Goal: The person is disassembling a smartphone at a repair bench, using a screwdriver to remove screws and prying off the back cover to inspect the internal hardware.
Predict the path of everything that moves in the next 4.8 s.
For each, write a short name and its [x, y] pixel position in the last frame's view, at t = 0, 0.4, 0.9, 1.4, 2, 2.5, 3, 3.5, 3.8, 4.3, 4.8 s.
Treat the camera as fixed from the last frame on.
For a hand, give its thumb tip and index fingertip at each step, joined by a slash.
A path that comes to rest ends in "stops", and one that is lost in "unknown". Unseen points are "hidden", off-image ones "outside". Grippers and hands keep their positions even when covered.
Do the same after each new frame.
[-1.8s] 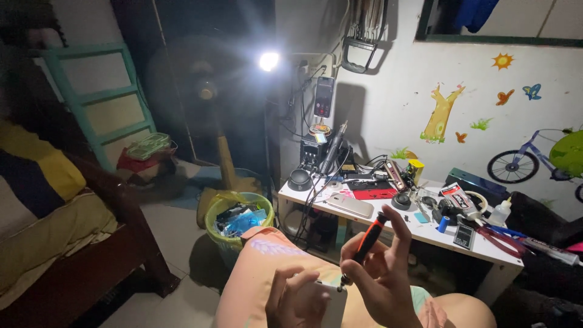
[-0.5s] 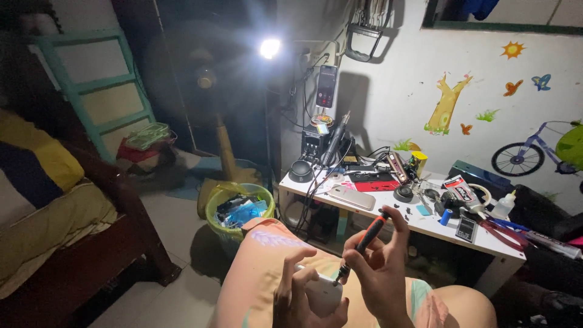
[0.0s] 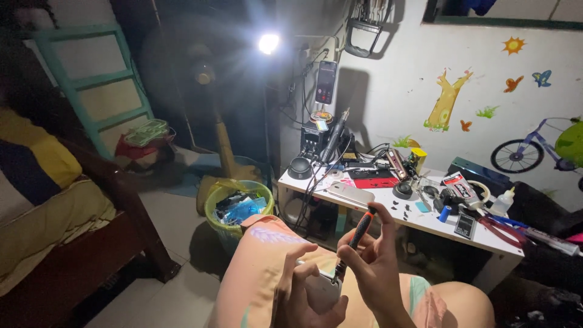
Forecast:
white smartphone: [321, 290] [319, 287] [327, 286] [330, 281] [315, 253] [310, 263] [301, 276] [303, 284] [303, 283] [306, 284] [313, 275]
black and orange screwdriver: [356, 239] [356, 241] [347, 248] [366, 234] [347, 233] [336, 244] [328, 249] [317, 256] [317, 256] [321, 252] [334, 245]
left hand: [343, 302]/[316, 274] [336, 300]/[312, 267] [338, 279]/[318, 259] [335, 275]/[313, 263] [244, 188]/[231, 181] [218, 225]/[193, 213] [311, 281]/[284, 252] [306, 277]/[284, 252] [302, 274]/[283, 252] [312, 279]/[283, 251] [323, 273]/[295, 242]
right hand: [340, 245]/[368, 204] [330, 258]/[369, 213] [328, 255]/[356, 229] [349, 234]/[377, 215] [325, 234]/[347, 208] [328, 234]/[331, 215] [323, 248]/[312, 240] [311, 266]/[303, 265] [310, 268]/[301, 267] [314, 258]/[314, 271] [322, 256]/[322, 262]

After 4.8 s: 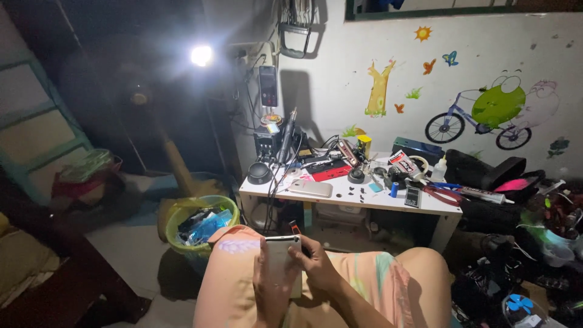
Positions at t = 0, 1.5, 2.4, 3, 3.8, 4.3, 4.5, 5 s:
white smartphone: [283, 267] [285, 273] [285, 282] [289, 256] [279, 254] [277, 260] [275, 263] [271, 272]
black and orange screwdriver: [298, 234] [297, 235] [293, 237] [320, 224] [323, 229] [317, 231] [312, 231] [297, 233]
left hand: [293, 264]/[262, 240] [271, 257]/[276, 248] [269, 256]/[275, 249] [278, 261]/[279, 257] [259, 258]/[262, 255] [258, 261]/[257, 266] [260, 260]/[253, 265] [265, 261]/[250, 268]
right hand: [288, 247]/[290, 252] [290, 250]/[285, 254] [291, 253]/[288, 261] [315, 232]/[307, 238] [309, 235]/[305, 237] [301, 242]/[307, 247] [295, 247]/[307, 252] [278, 258]/[307, 258]

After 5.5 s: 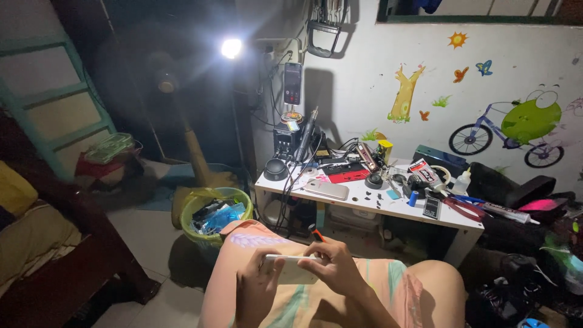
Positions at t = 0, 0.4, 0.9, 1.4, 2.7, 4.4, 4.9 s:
white smartphone: [290, 270] [291, 273] [291, 272] [293, 265] [296, 257] hidden hidden
left hand: [279, 258]/[279, 257] [272, 259]/[279, 258] [271, 257]/[278, 249] [266, 257]/[274, 245] [298, 286]/[300, 281] unknown
right hand: [299, 260]/[304, 262] [298, 262]/[305, 268] [302, 258]/[306, 267] [310, 252]/[313, 267] [314, 247]/[313, 263] unknown

